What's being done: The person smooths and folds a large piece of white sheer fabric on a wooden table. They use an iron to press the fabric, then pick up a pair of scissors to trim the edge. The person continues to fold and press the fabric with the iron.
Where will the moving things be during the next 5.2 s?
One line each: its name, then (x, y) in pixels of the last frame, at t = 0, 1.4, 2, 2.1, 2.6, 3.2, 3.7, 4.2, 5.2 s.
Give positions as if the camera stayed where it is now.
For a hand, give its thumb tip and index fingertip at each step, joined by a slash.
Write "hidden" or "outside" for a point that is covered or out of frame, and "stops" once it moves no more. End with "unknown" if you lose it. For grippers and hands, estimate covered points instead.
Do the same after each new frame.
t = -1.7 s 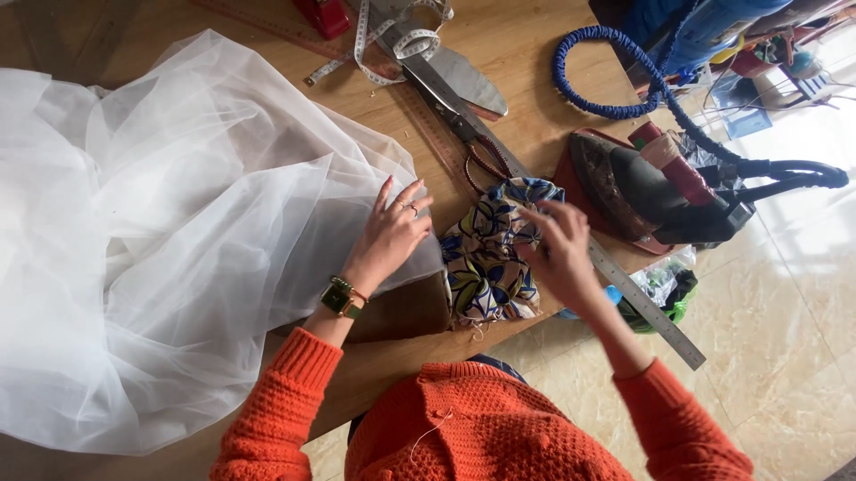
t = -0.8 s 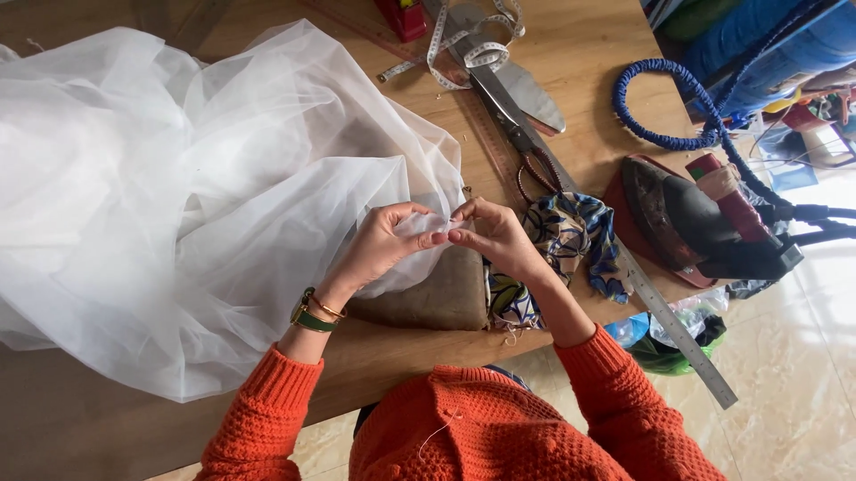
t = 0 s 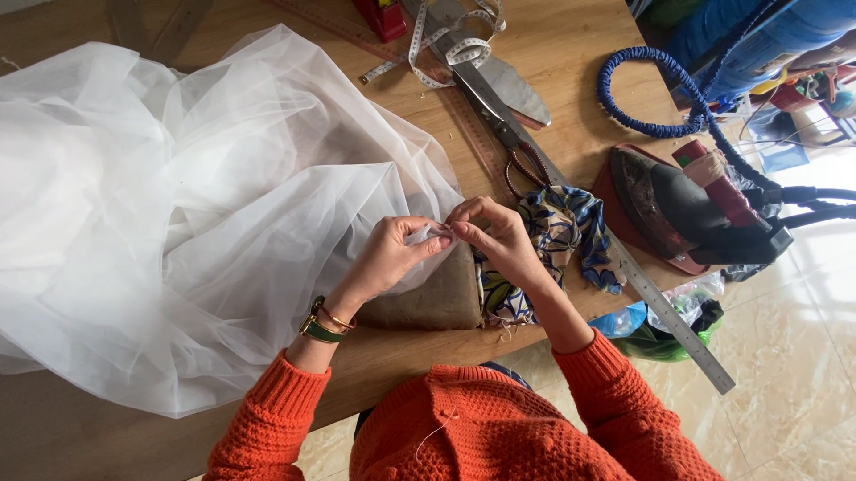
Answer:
white sheer fabric: (201, 216) (186, 220) (155, 223) (151, 224) (151, 222) (155, 220) (156, 221) (164, 220) (169, 219)
large tailor's scissors: (503, 130) (500, 136) (533, 211) (510, 228) (503, 229) (504, 230) (504, 227) (504, 227) (495, 136)
left hand: (453, 240)/(457, 238) (416, 212)/(427, 219) (377, 188)/(383, 225) (368, 185)/(378, 219) (362, 190)/(386, 200) (369, 195)/(394, 201) (376, 198)/(399, 207) (373, 204)/(393, 212) (435, 288)/(401, 219)
right hand: (450, 227)/(451, 229) (520, 190)/(538, 162) (520, 234)/(529, 167) (518, 251)/(512, 181) (507, 265)/(509, 214) (508, 266)/(508, 212) (507, 263)/(507, 207) (510, 260)/(511, 208) (515, 178)/(520, 140)

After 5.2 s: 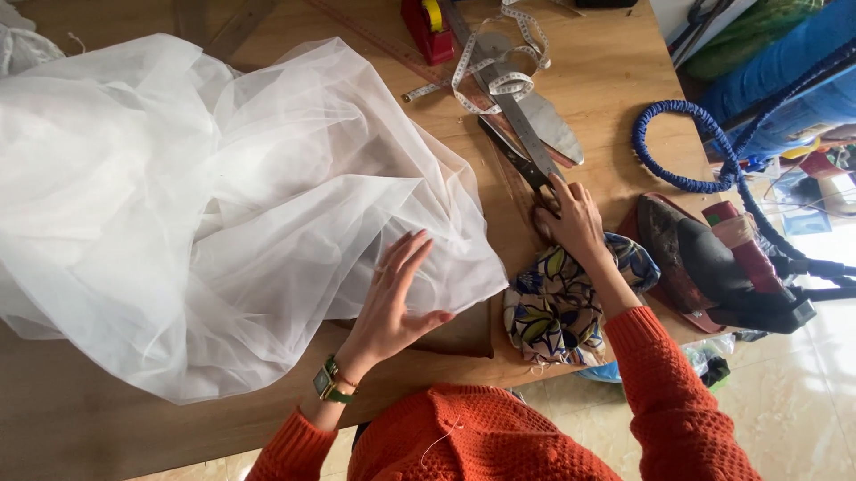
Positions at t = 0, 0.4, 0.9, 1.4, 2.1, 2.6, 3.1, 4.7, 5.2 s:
white sheer fabric: (214, 214) (261, 206) (334, 192) (296, 182) (255, 182) (225, 186) (264, 189) (599, 189) (599, 189)
black steam iron with red handle: (713, 263) (713, 263) (713, 263) (713, 263) (713, 263) (713, 263) (713, 263) outside outside
left hand: (455, 313)/(432, 241) (322, 327)/(281, 306) unknown
right hand: (541, 211)/(551, 176) (530, 234)/(526, 229) (541, 232)/(535, 237) (548, 231)/(541, 219) (530, 271)/(528, 252) (535, 221)/(535, 214) (536, 280)/(535, 268) outside outside

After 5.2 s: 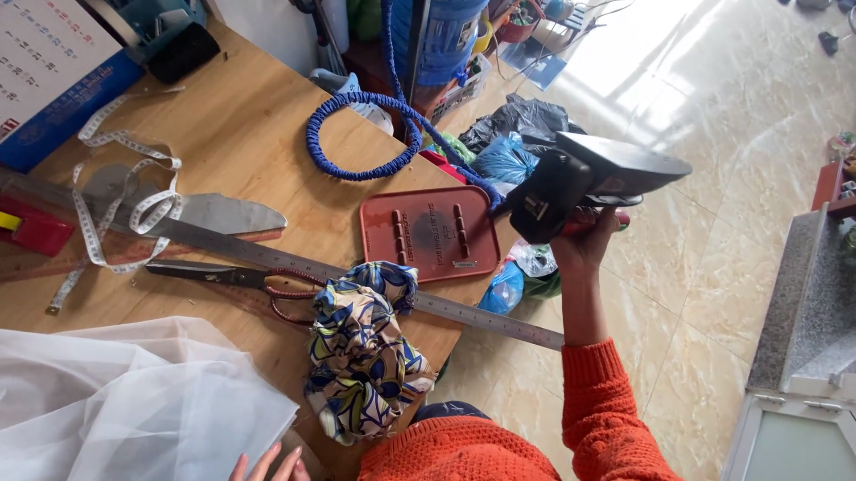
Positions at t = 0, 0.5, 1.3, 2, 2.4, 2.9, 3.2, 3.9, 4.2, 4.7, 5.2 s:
black steam iron with red handle: (588, 180) (656, 205) (426, 266) (496, 279) (486, 279) (470, 274) (402, 281) (328, 328) (361, 355) (366, 372) (362, 381)
left hand: (293, 457)/(296, 450) (347, 398)/(343, 377) (253, 327)/(252, 317) (482, 266)/(467, 217) (513, 241)/(497, 188) (376, 295)/(362, 289) (457, 345)/(431, 298) (332, 279)/(358, 304) (285, 314)/(327, 320) (273, 334)/(315, 322) (264, 335)/(303, 311)
right hand: (607, 197)/(601, 218) (693, 218)/(682, 236) (454, 254)/(478, 242) (512, 265)/(517, 254) (517, 266)/(513, 249) (488, 253)/(505, 263) (404, 241)/(435, 264) (319, 277)/(319, 256) (518, 348)/(509, 325) (474, 397)/(469, 390) (459, 398)/(448, 391)

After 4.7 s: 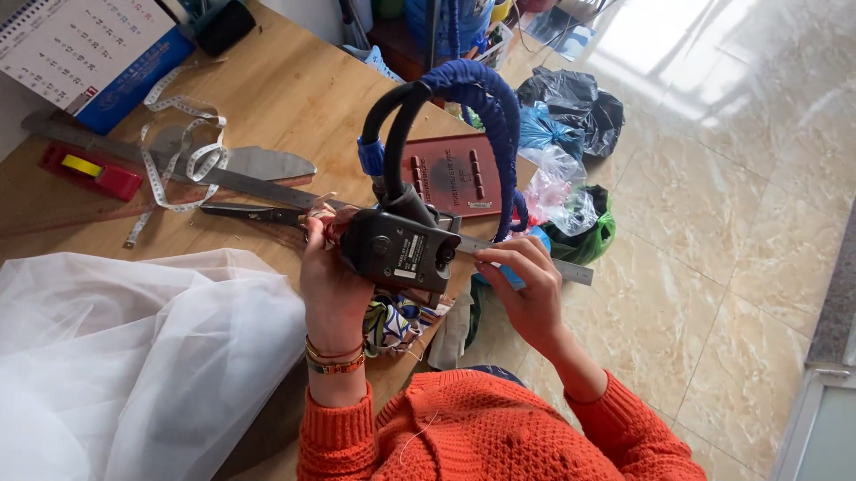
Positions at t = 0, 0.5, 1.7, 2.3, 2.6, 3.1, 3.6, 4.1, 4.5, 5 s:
black steam iron with red handle: (388, 247) (385, 251) (394, 264) (398, 261) (407, 264) (422, 266) (420, 264) (397, 256) (412, 238) (420, 190)
left hand: (310, 216)/(344, 208) (304, 227)/(336, 210) (311, 226)/(350, 212) (314, 236)/(355, 218) (322, 234)/(361, 226) (333, 237)/(373, 238) (339, 222)/(364, 221) (348, 184)/(368, 181) (398, 196)/(406, 178) (417, 139)/(423, 144)
right hand: (481, 263)/(476, 253) (467, 260)/(458, 254) (467, 296)/(446, 273) (460, 273)/(471, 262) (461, 276)/(473, 279) (469, 272)/(479, 273) (459, 249)/(452, 173) (394, 246)/(411, 205) (401, 203)/(448, 184) (462, 231)/(458, 165)

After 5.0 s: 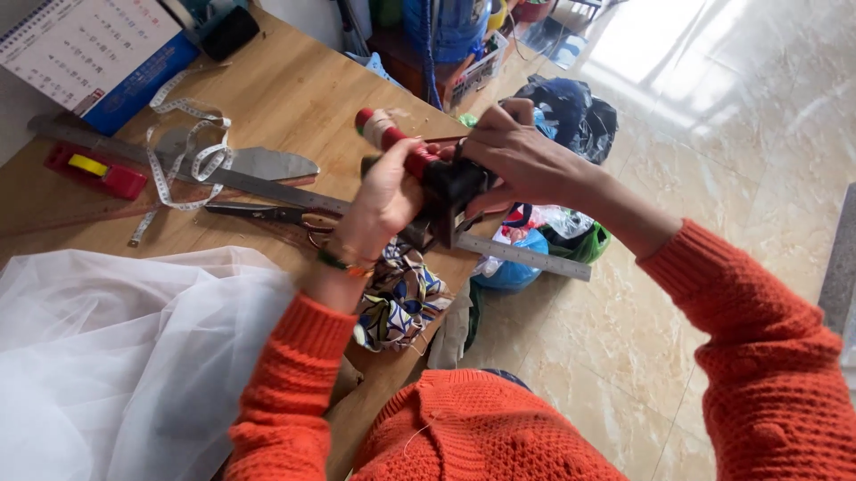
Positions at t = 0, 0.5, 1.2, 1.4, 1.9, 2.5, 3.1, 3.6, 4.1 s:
black steam iron with red handle: (428, 184) (450, 167) (445, 165) (443, 174) (448, 184) (443, 191) (448, 184) (444, 190) (441, 191)
blue patterned cloth: (399, 297) (399, 297) (369, 253) (377, 247) (385, 246) (370, 243) (378, 247) stops
left hand: (425, 136)/(430, 141) (472, 132)/(470, 140) (392, 226)/(353, 203) (363, 218)/(365, 219) (372, 172)/(379, 170) (335, 191)/(343, 190) (354, 179)/(353, 176) (351, 185)/(360, 186) (337, 192)/(347, 194)
right hand: (470, 222)/(466, 160) (501, 201)/(494, 156) (402, 158)/(408, 95) (407, 150)/(418, 120) (429, 169)/(431, 141) (417, 178)/(418, 149) (430, 168)/(436, 141) (424, 175)/(429, 146) (420, 177)/(425, 145)

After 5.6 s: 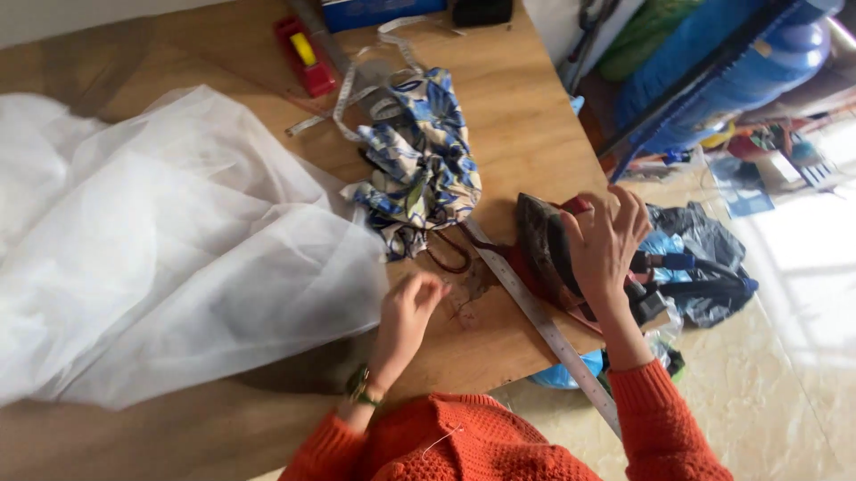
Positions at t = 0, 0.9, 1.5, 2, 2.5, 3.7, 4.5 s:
white sheer fabric: (167, 254) (29, 281) outside outside outside outside outside
black steam iron with red handle: (575, 261) (504, 290) stops
left hand: (446, 292)/(440, 290) (147, 389)/(152, 383) (22, 348)/(51, 358) (207, 350)/(190, 288) (36, 262)/(52, 240) outside (251, 396)/(232, 357)
right hand: (565, 212)/(583, 197) (410, 276)/(409, 282) (428, 271)/(421, 280) (315, 310)/(317, 300) (202, 302)/(210, 253) (250, 169)/(241, 170) (288, 336)/(281, 302)

